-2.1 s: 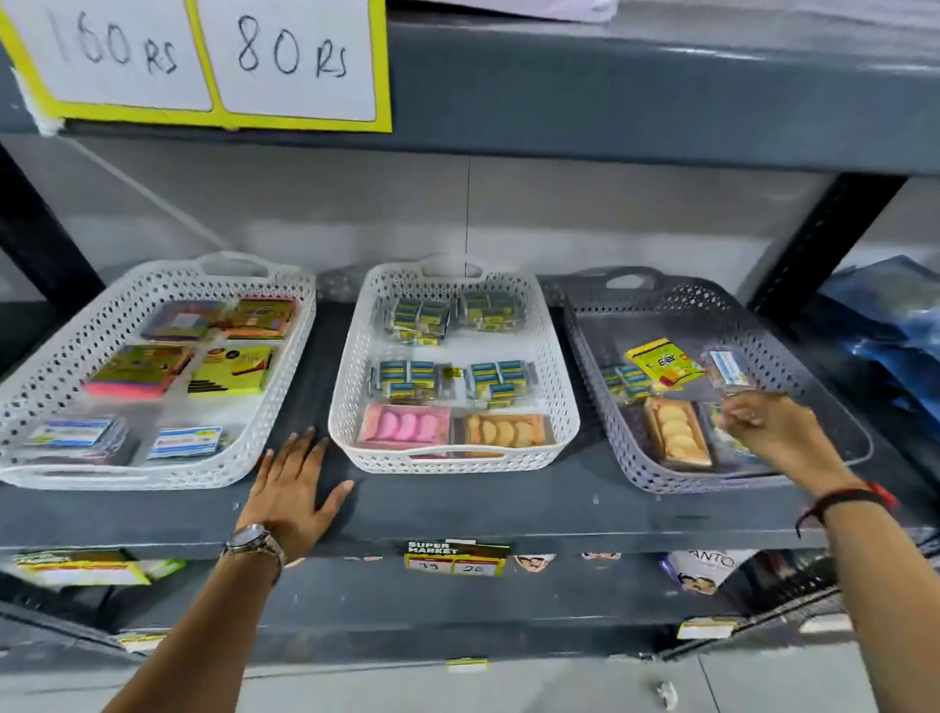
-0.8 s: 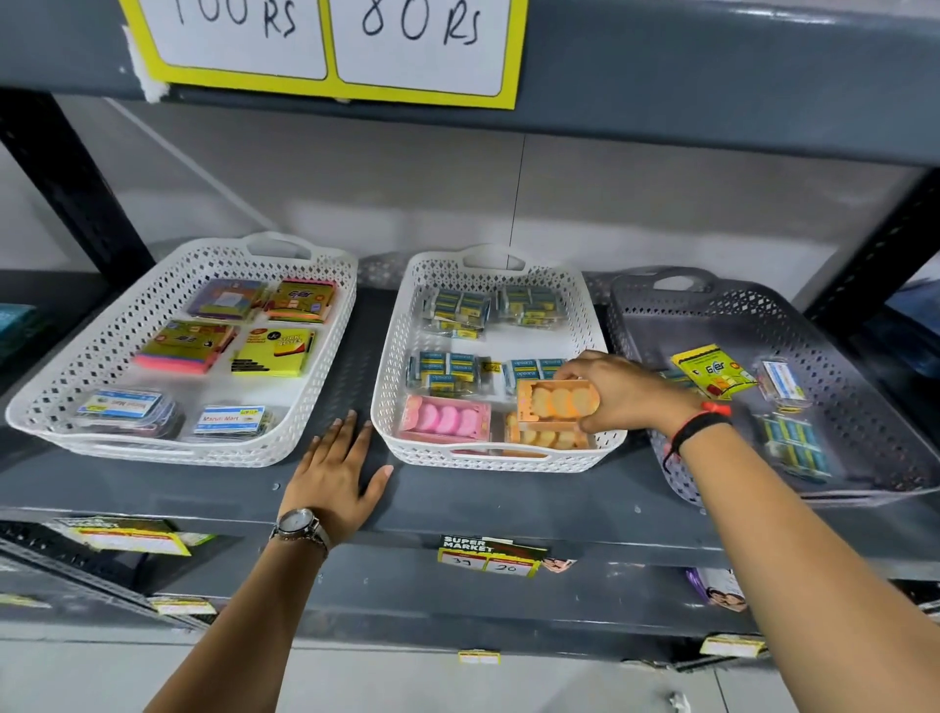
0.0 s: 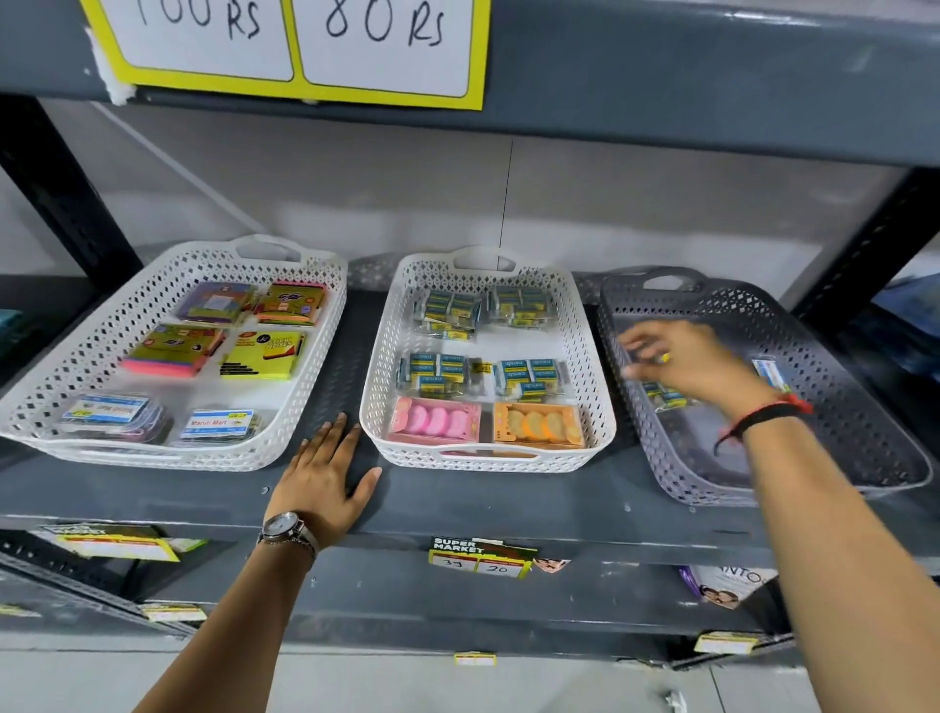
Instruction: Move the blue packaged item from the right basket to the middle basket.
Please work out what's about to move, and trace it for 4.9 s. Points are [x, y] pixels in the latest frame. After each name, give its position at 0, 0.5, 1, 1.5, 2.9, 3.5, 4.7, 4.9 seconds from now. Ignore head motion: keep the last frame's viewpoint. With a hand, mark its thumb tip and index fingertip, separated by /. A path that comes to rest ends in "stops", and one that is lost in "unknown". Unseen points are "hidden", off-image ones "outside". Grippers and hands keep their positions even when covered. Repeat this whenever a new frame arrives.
blue and yellow clear-wrapped pack: [776, 441] [772, 438] [712, 331] [541, 348] [533, 367] stops
blue and yellow clear-wrapped pack: [665, 394] [665, 394] [665, 394] [665, 394] [665, 394] [669, 392] [430, 363] [431, 363]
right hand: [621, 377]/[616, 345] [739, 445]/[783, 437] [705, 364]/[722, 331] [554, 374]/[531, 326] [687, 410]/[648, 358] [679, 425]/[674, 384] [442, 383]/[435, 345] [437, 385]/[432, 336]

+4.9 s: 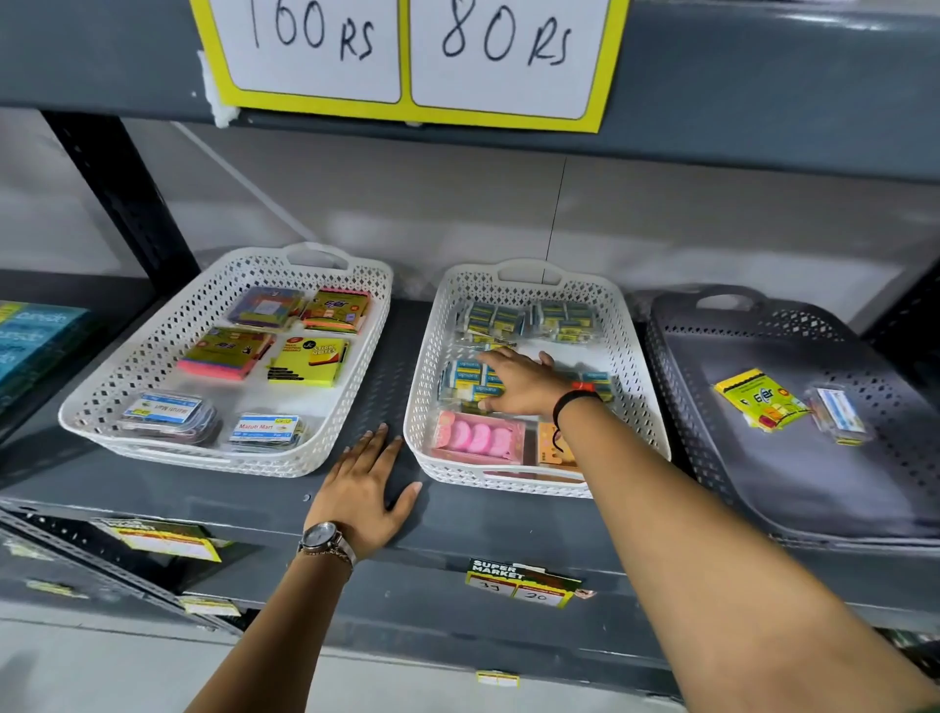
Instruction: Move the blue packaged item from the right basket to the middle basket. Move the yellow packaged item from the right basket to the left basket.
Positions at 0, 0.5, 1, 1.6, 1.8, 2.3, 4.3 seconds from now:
yellow packet: [761, 400] [746, 395] [752, 394] [748, 412] [748, 405] [580, 260] [283, 363]
left hand: [415, 483]/[395, 431] [418, 485]/[397, 430] [417, 484]/[395, 431] [418, 484]/[397, 433] [417, 484]/[396, 428] [393, 491]/[367, 439] [396, 497]/[379, 442]
right hand: [479, 400]/[475, 350] [737, 385]/[749, 375] [746, 406]/[766, 393] [732, 420]/[765, 402] [737, 412]/[749, 405] [606, 261]/[602, 257] [333, 321]/[340, 315]

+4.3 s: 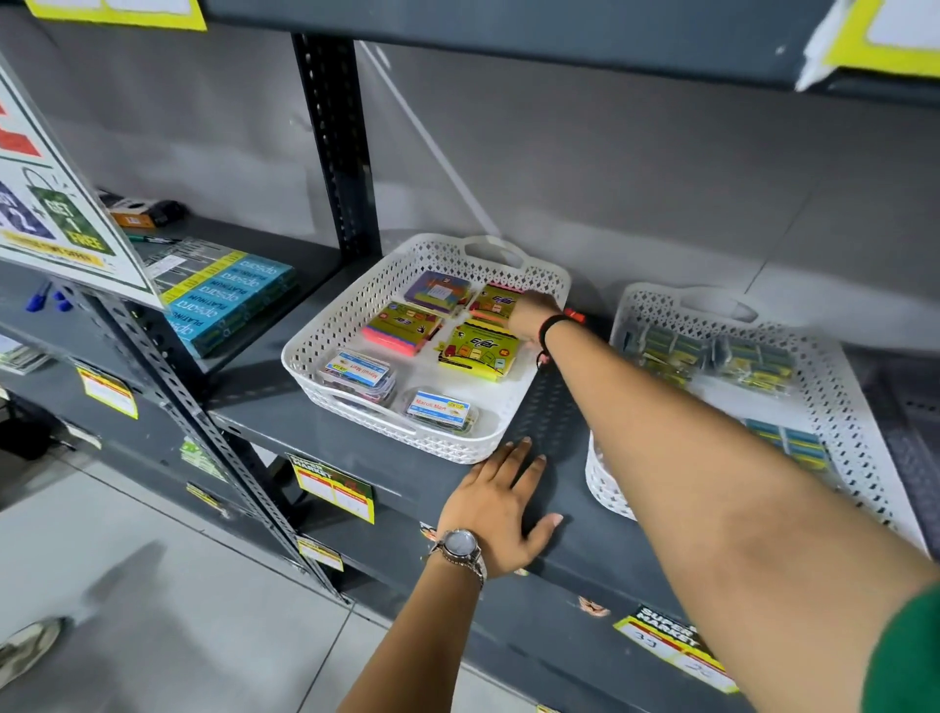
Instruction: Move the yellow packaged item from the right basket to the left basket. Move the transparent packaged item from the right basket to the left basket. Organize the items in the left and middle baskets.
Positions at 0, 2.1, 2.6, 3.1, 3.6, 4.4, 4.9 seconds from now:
transparent box with blue-white label: hidden hidden [479, 338] [462, 384] [445, 393] stops

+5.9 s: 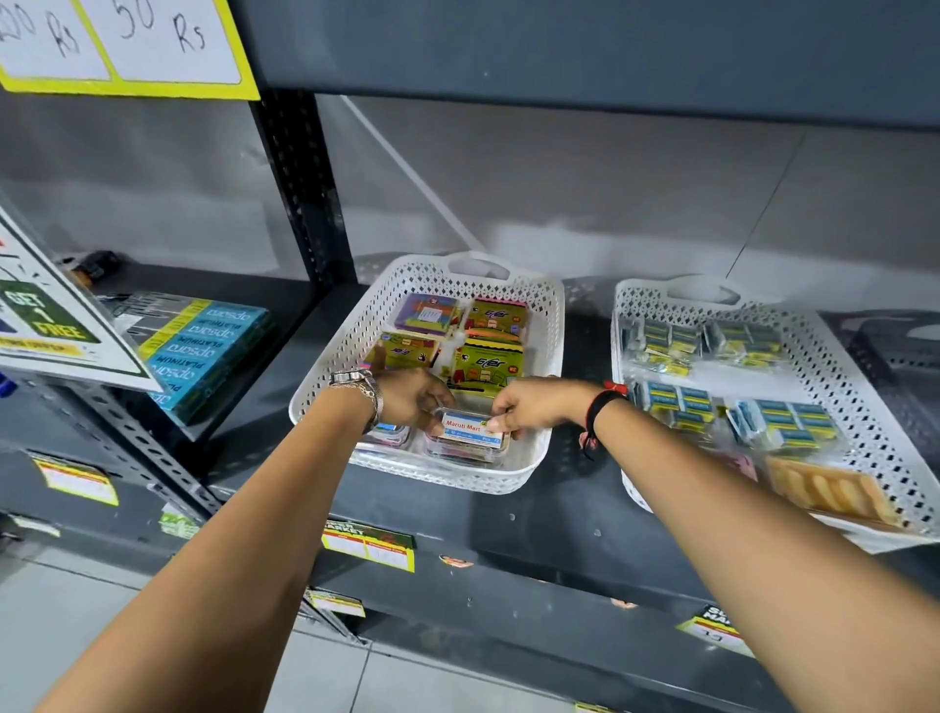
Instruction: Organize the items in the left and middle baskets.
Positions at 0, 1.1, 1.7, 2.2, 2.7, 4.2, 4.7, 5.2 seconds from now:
blue and yellow clear-wrapped pack: [784, 422] [784, 422] [784, 422] [784, 422] [784, 422] [797, 423] [814, 426] [814, 426]
left hand: [444, 431]/[453, 407] [452, 386]/[461, 359] [453, 358]/[464, 329] [642, 398]/[640, 339] [654, 429]/[657, 369] [768, 441]/[765, 386] [780, 470]/[763, 452] [785, 466]/[771, 452]
right hand: [480, 424]/[494, 437] [508, 386]/[512, 372] [517, 360]/[527, 350] [702, 428]/[693, 374] [712, 441]/[687, 377] [853, 464]/[812, 383] [863, 499]/[826, 469] [862, 498]/[819, 468]

